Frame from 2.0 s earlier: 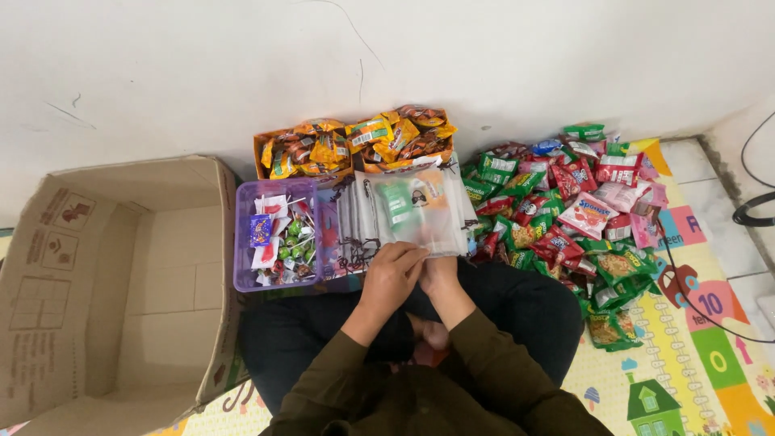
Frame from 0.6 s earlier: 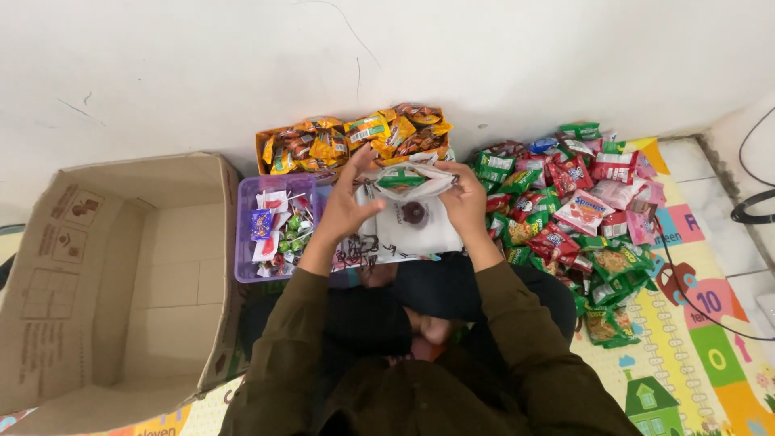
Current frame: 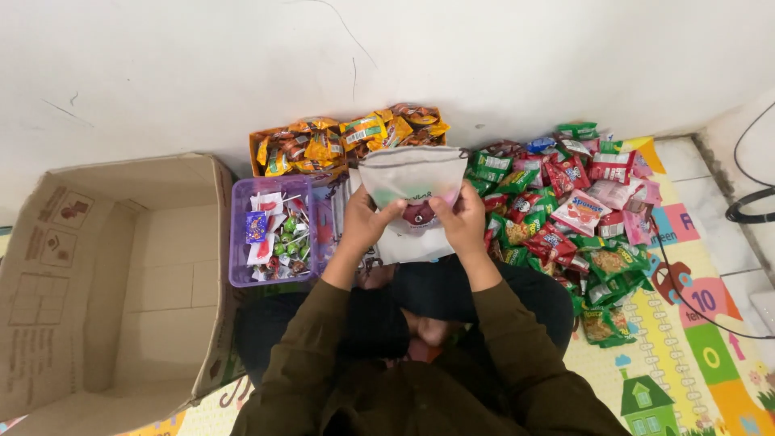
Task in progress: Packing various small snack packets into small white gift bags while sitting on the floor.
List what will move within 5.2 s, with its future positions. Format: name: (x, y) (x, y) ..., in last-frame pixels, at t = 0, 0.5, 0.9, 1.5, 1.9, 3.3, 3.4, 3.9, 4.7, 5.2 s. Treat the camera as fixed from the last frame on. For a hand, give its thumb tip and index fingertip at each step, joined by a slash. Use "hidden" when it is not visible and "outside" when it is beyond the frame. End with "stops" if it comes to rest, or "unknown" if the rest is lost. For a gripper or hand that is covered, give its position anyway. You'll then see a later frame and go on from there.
white drawstring gift bag with bear print: (413, 184) (414, 209) (417, 210) (414, 204) (417, 204) (421, 199) (420, 200) (426, 178) (384, 197) (376, 202)
left hand: (406, 204)/(391, 186) (379, 182)/(376, 183) (384, 181)/(381, 174) (361, 159)/(370, 152) (344, 159)/(355, 153) (425, 174)/(415, 161) (430, 171)/(423, 160) (439, 161)/(412, 106) (390, 227)/(378, 199) (379, 227)/(373, 217)
right hand: (429, 199)/(442, 186) (437, 203)/(445, 217) (447, 196)/(451, 197) (479, 178)/(473, 172) (502, 170)/(492, 169) (437, 223)/(462, 181) (422, 232)/(456, 174) (429, 211)/(447, 178) (418, 229)/(455, 181) (403, 230)/(413, 207)

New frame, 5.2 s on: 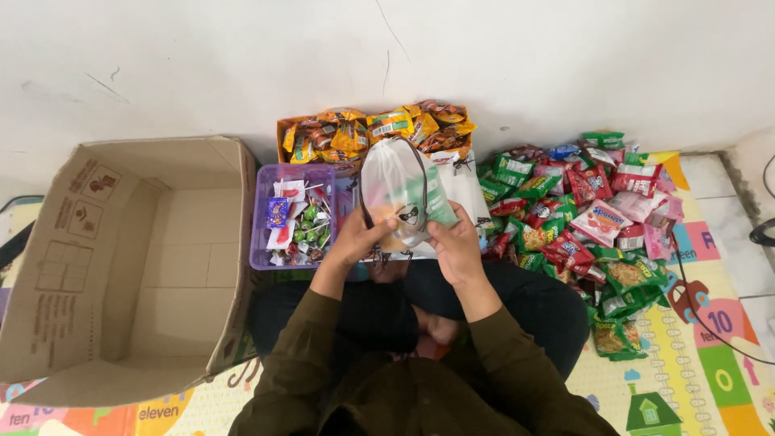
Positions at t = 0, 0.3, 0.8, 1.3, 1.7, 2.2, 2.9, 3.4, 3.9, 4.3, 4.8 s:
white drawstring gift bag with bear print: (402, 194) (407, 175) (179, 160) (203, 181) (228, 180) stops
white drawstring gift bag with bear print: (458, 194) (458, 194) (458, 194) (458, 194) (458, 194) (458, 194) (458, 194) (458, 194) (434, 204) (428, 170) (423, 204)
left hand: (405, 218)/(398, 208) (379, 212)/(350, 182) (210, 172)/(191, 154) (203, 190)/(195, 184) (226, 189)/(215, 172) (203, 206)/(171, 190) (432, 215)/(423, 175) (419, 218)/(404, 184) (399, 186)/(403, 177) (377, 189)/(374, 178) (417, 259)/(411, 236)
right hand: (426, 223)/(437, 201) (419, 217)/(447, 199) (278, 246)/(261, 234) (362, 205)/(360, 192) (371, 201)/(367, 189) (417, 190)/(416, 177) (430, 208)/(436, 180) (427, 210)/(436, 183) (466, 198)/(475, 195) (474, 194)/(488, 178) (464, 226)/(473, 201)

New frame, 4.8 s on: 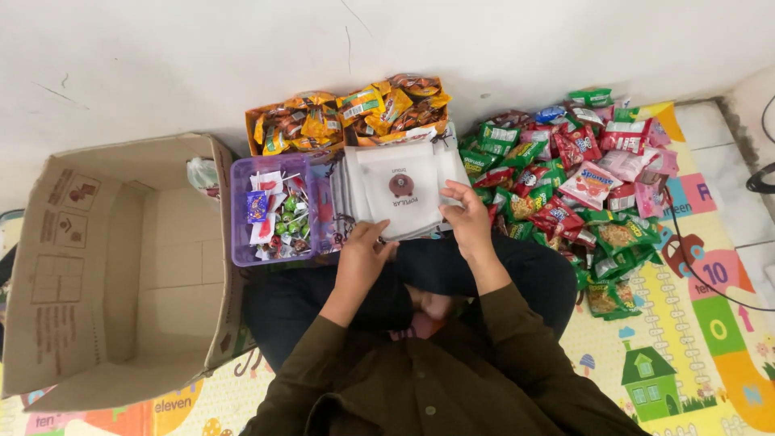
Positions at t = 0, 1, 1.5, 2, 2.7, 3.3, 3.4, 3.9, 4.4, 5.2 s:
white drawstring gift bag with bear print: (400, 188) (406, 179) (416, 180) (406, 183) stops
green Garuda Rosta snack packet: (522, 155) (522, 155) (522, 155) (525, 153) (508, 165) (400, 218) (393, 221) (359, 158) (361, 158) (366, 141)
left hand: (398, 244)/(390, 222) (405, 220)/(402, 214) (421, 207)/(411, 198) (463, 180)/(465, 169) (441, 180)/(447, 166) (356, 206)/(359, 209) (347, 214)/(352, 216) (349, 201)/(316, 175) (354, 180)/(335, 160) (370, 170)/(358, 140)
right hand: (443, 207)/(451, 180) (401, 239)/(404, 231) (517, 195)/(513, 186) (536, 145)/(550, 149) (530, 168)/(549, 152) (430, 208)/(436, 208) (421, 210)/(427, 212) (368, 135)/(367, 132) (366, 147)/(365, 126) (488, 118)/(492, 105)

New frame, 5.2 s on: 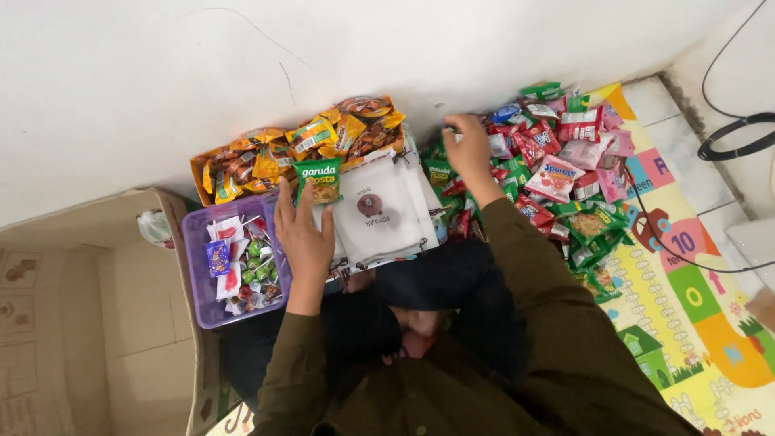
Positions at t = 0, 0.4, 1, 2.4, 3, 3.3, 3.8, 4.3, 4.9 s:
green Garuda Rosta snack packet: (318, 180) (318, 180) (318, 180) (313, 189) (324, 185) (322, 185) (352, 210) (368, 227) (380, 236)
pink Hello Panda snack packet: (499, 145) (490, 144) (453, 171) (332, 140) (289, 128) (294, 134) (306, 145) stops
left hand: (329, 207)/(310, 179) (334, 208)/(313, 182) (379, 232)/(377, 214) (316, 226)/(304, 206) (316, 199)/(298, 176) (309, 196)/(297, 178) (344, 232)/(338, 220) (327, 222)/(336, 222) (348, 230)/(339, 212)
right hand: (443, 131)/(444, 119) (493, 148)/(487, 139) (471, 173)/(490, 140) (362, 141)/(368, 139) (306, 119)/(307, 113) (319, 113)/(317, 106) (371, 215)/(374, 185) (390, 238)/(397, 207) (416, 252)/(403, 258)

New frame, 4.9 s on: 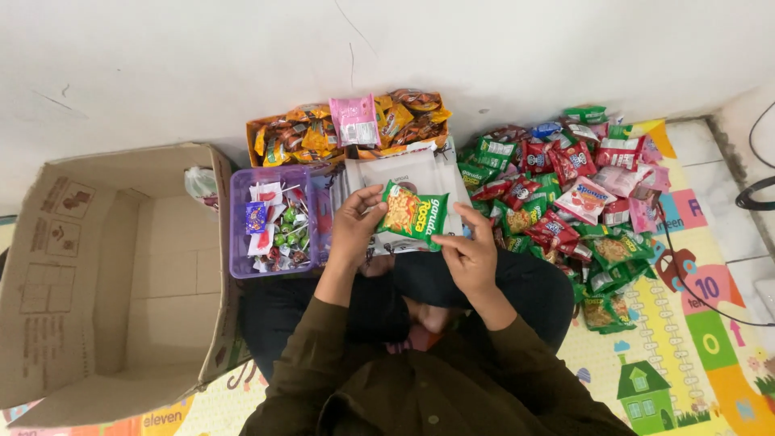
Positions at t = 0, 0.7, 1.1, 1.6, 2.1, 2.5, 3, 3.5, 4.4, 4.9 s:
white drawstring gift bag with bear print: (406, 173) (406, 193) (407, 193) (411, 194) (400, 192) (408, 189) (412, 189) (413, 185) (388, 181) (364, 196)
green Garuda Rosta snack packet: (413, 214) (459, 224) (436, 268) (438, 247) (421, 221) (418, 205) (418, 194) (419, 188) (404, 182) (397, 198)
left hand: (382, 206)/(376, 188) (410, 246)/(412, 227) (404, 231)/(405, 225) (419, 240)/(420, 234) (418, 238)/(420, 233) (416, 240)/(420, 236) (422, 244)/(424, 241) (397, 239)/(401, 223) (379, 236)/(379, 223) (371, 230)/(363, 210)
right hand: (445, 234)/(433, 236) (475, 238)/(490, 215) (458, 275)/(471, 249) (449, 260)/(462, 256) (429, 262)/(437, 232) (424, 251)/(423, 240) (416, 243)/(415, 216) (409, 239)/(412, 210) (401, 229)/(394, 216) (407, 240)/(406, 248)

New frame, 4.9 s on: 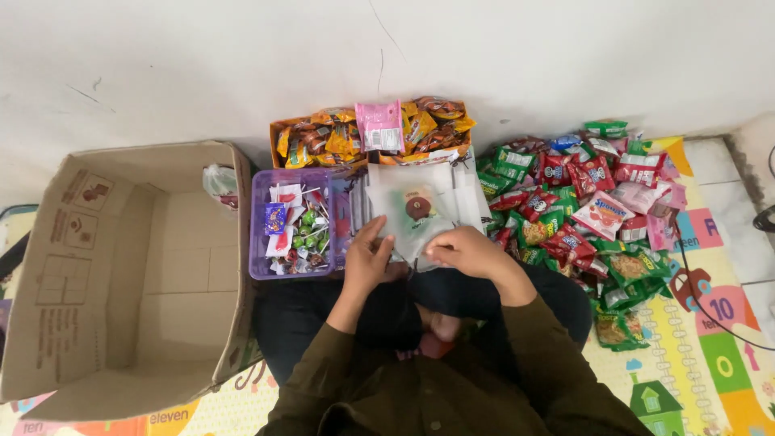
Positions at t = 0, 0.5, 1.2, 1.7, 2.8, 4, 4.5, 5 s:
white drawstring gift bag with bear print: (415, 211) (429, 237) (429, 237) (429, 237) (455, 217) (452, 216) (474, 219) (479, 225)
green Garuda Rosta snack packet: (418, 207) (419, 206) (419, 206) (419, 206) (419, 206) (426, 190) (436, 196) (439, 199)
pink Hello Panda snack packet: (379, 127) (381, 129) (413, 209) (426, 245) (437, 288) (412, 227) (407, 214) (400, 206)
left hand: (390, 238)/(383, 217) (392, 233)/(379, 209) (382, 209)/(387, 207) (397, 229)/(400, 230) (413, 265)/(415, 257) (369, 194)/(411, 191) (411, 212)/(420, 208) (411, 212)/(419, 208)
right hand: (428, 250)/(427, 257) (406, 140)/(412, 133) (440, 218)/(430, 210) (444, 250)/(459, 230) (455, 296)/(454, 290) (430, 238)/(440, 211) (430, 249)/(436, 223) (431, 244)/(433, 220)

